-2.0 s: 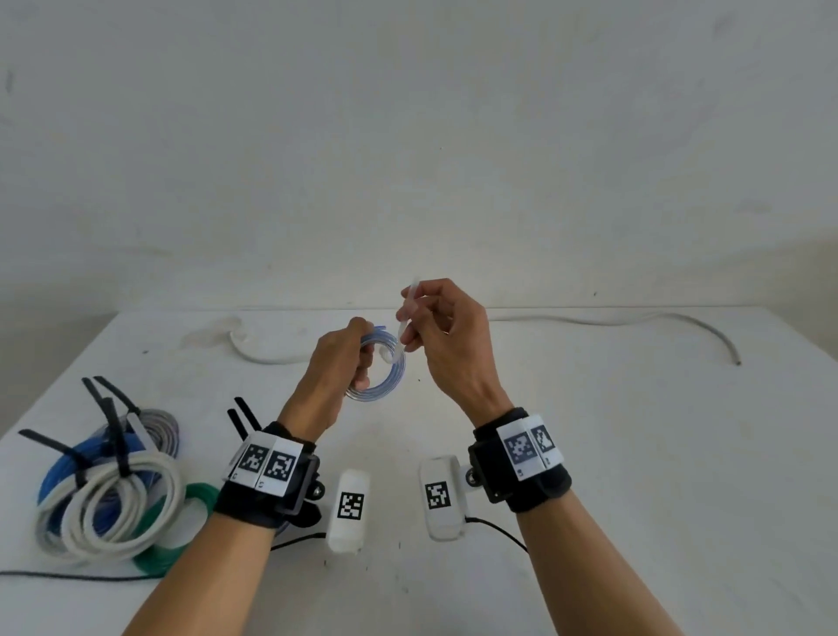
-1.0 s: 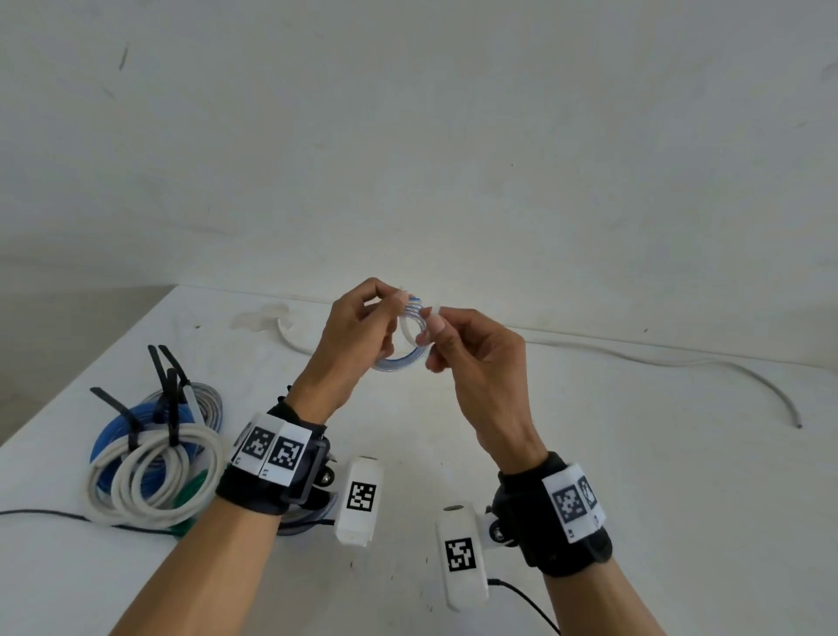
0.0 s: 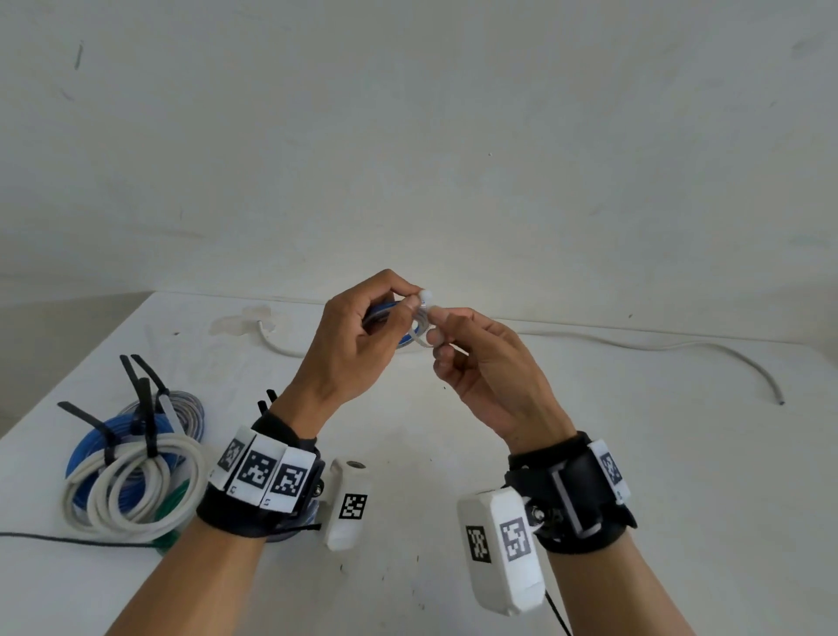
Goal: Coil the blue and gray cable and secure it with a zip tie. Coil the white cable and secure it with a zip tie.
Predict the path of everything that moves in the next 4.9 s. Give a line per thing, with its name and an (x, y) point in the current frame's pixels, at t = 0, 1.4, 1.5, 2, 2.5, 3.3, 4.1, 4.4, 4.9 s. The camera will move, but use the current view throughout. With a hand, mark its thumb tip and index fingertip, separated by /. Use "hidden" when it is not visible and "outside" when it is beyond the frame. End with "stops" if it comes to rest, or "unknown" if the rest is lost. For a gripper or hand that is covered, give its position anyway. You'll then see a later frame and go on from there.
blue and gray cable: (401, 325) (468, 403) (471, 400) (402, 362) (341, 410) (239, 488) (247, 517) stops
white zip tie: (424, 312) (496, 323) (502, 319) (419, 321) (373, 347) (230, 420) hidden hidden hidden
white cable: (537, 333) (537, 333) (537, 333) (537, 333) (537, 333) (537, 333) (537, 333) (537, 333) (549, 350)
left hand: (409, 298)/(417, 306) (483, 342)/(467, 374) (485, 337)/(471, 371) (394, 333)/(409, 340) (327, 389)/(347, 367) (239, 476)/(232, 450) (218, 442)/(227, 430) (359, 337)/(360, 333) (373, 359)/(368, 343)
right hand: (436, 317)/(427, 322) (518, 289)/(516, 290) (528, 282)/(522, 283) (435, 346)/(434, 343) (389, 366)/(391, 369) (281, 454)/(298, 448) (295, 432)/(318, 457) (360, 390)/(368, 358) (389, 366)/(380, 371)

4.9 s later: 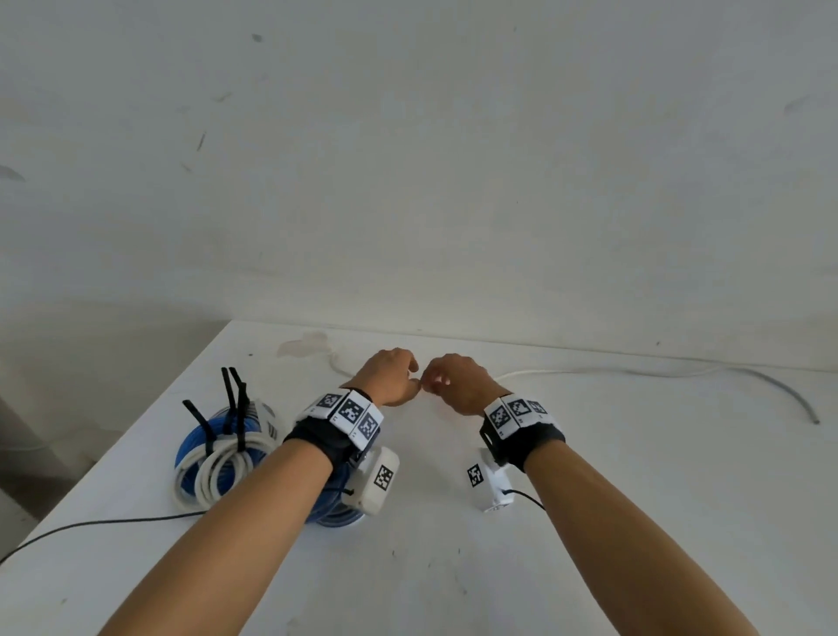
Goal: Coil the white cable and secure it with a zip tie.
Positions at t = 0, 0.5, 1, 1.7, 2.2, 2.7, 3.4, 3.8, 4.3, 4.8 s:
white cable: (576, 371) (470, 250) (454, 271) (444, 337) (461, 328) (456, 327) (422, 277) (399, 305) (471, 339) (402, 278)
left hand: (417, 378)/(412, 365) (382, 261)/(379, 284) (292, 186)/(282, 207) (422, 308)/(431, 336) (438, 299)/(454, 332) (440, 290)/(449, 319) (315, 251)/(308, 264) (333, 247)/(350, 267) (455, 288)/(444, 335) (359, 248)/(358, 277)
right hand: (431, 385)/(423, 389) (502, 251)/(487, 258) (473, 293)/(473, 301) (449, 319)/(461, 357) (476, 284)/(475, 313) (475, 282)/(470, 320) (471, 302)/(475, 304) (445, 308)/(452, 338) (468, 286)/(470, 305) (465, 291)/(460, 290)

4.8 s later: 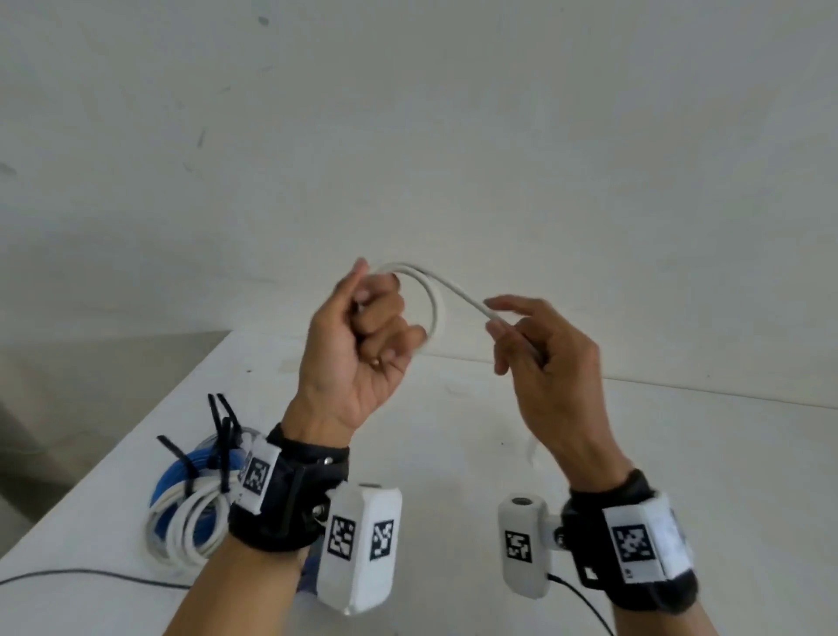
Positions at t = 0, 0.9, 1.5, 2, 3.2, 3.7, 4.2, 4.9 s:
white cable: (419, 299) (493, 374) (381, 300) (460, 330) (451, 369) (445, 357) (451, 374) (451, 376)
left hand: (368, 264)/(364, 301) (478, 319)/(475, 385) (327, 274)/(329, 293) (450, 300)/(456, 350) (440, 311)/(422, 362) (398, 285)/(419, 323) (414, 284)/(436, 341) (459, 300)/(436, 344)
right hand: (496, 320)/(489, 318) (517, 316)/(513, 334) (469, 352)/(442, 329) (458, 353)/(468, 353) (460, 359)/(460, 329) (457, 341)/(463, 298) (454, 354)/(456, 308) (475, 336)/(477, 337)

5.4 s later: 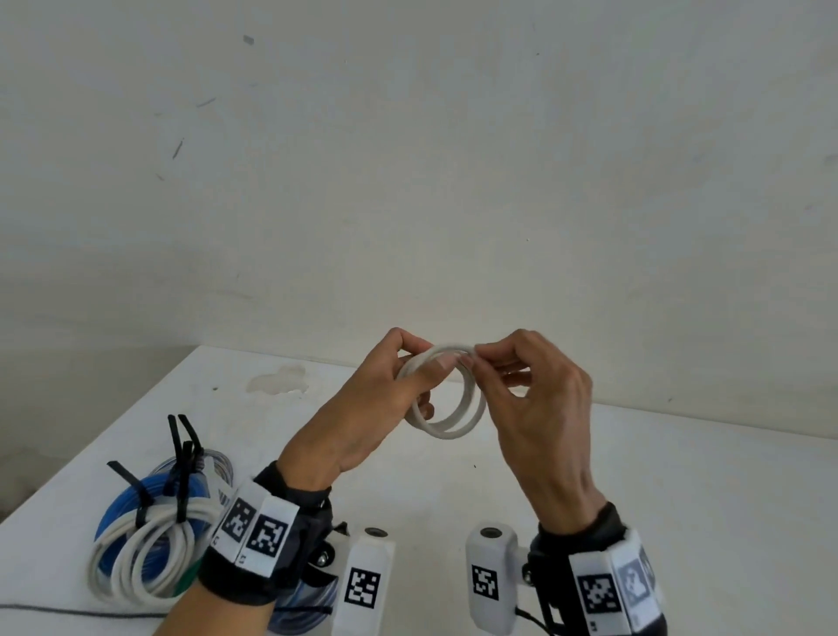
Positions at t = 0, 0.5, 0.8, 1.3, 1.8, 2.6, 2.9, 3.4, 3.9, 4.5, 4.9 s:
white cable: (443, 391) (433, 393) (459, 379) (465, 376) (442, 383) (422, 362) (438, 380) (490, 447) (660, 600) outside (605, 559)
left hand: (455, 349)/(436, 366) (411, 327)/(435, 354) (417, 328)/(438, 331) (451, 369)/(460, 372) (435, 375)/(454, 357) (389, 319)/(426, 325) (403, 334)/(430, 339) (517, 334)/(508, 412) (684, 491)/(689, 589) (748, 590)/(717, 629) (607, 479)/(595, 523)
right hand: (470, 357)/(479, 362) (456, 356)/(446, 348) (497, 357)/(480, 328) (504, 352)/(490, 326) (476, 351)/(461, 331) (452, 356)/(455, 347) (469, 361)/(467, 348) (530, 406)/(527, 388) (752, 496)/(717, 515) outside (711, 515)/(710, 507)

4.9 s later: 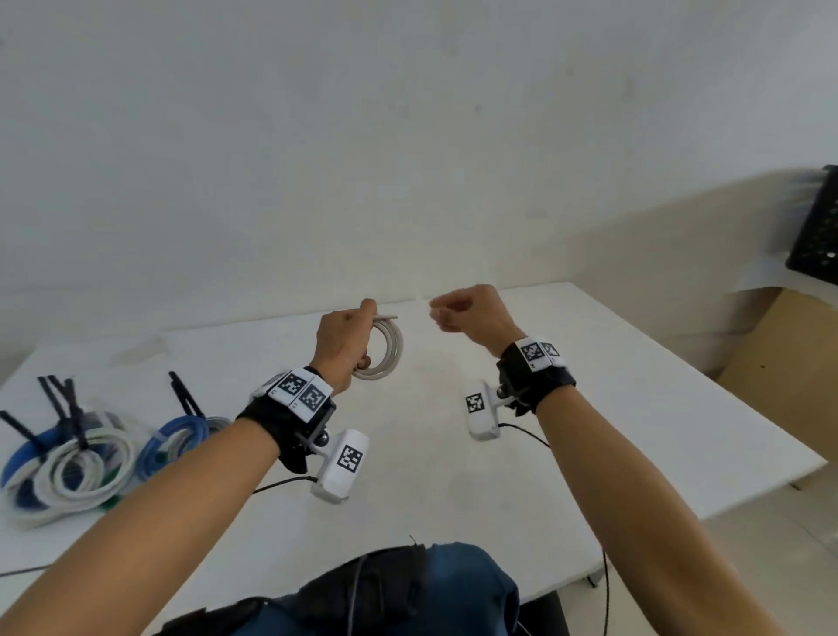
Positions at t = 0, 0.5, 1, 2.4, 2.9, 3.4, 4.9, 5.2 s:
white cable: (376, 348) (282, 314) (260, 323) (260, 311) (267, 314) (276, 320) (278, 326) (252, 332)
white zip tie: (427, 302) (290, 290) (274, 291) (270, 293) (273, 293) (282, 300) (275, 298) (243, 304)
left hand: (370, 308)/(365, 330) (259, 282)/(270, 295) (245, 291)/(256, 296) (263, 281)/(272, 285) (267, 281)/(272, 292) (275, 282)/(279, 301) (262, 286)/(273, 303) (260, 297)/(265, 312)
right hand: (436, 318)/(436, 314) (297, 274)/(295, 282) (278, 290)/(270, 290) (275, 297)/(279, 312) (277, 289)/(282, 311) (285, 284)/(282, 294) (283, 315)/(280, 329) (249, 333)/(252, 335)

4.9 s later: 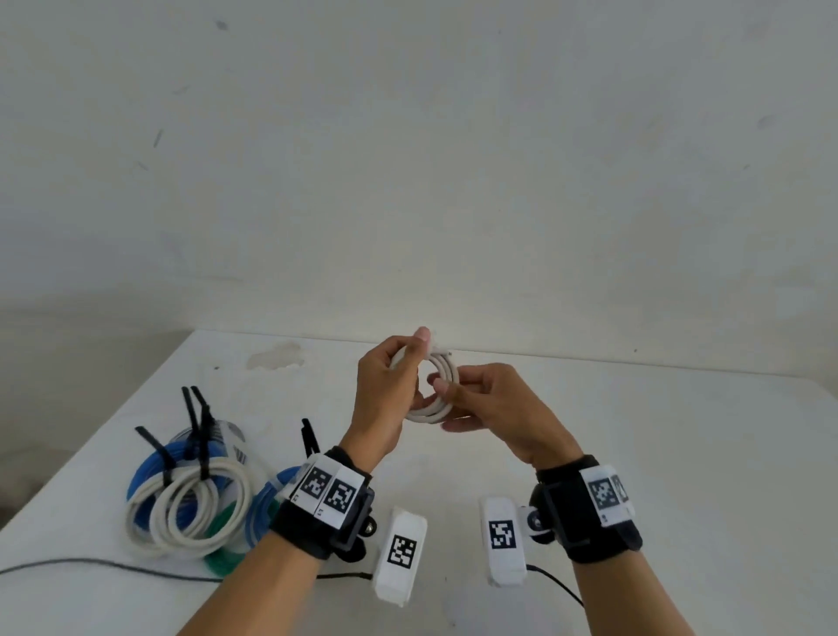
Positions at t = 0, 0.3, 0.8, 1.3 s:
white cable: (429, 386) (403, 397) (313, 479) (350, 499)
white zip tie: (432, 349) (400, 359) (312, 407) (359, 436)
left hand: (421, 330)/(428, 354) (426, 360)/(419, 368) (302, 463)/(298, 468) (317, 516)/(313, 488)
right hand: (439, 375)/(429, 388) (401, 399)/(402, 402) (334, 453)/(347, 459) (369, 481)/(381, 479)

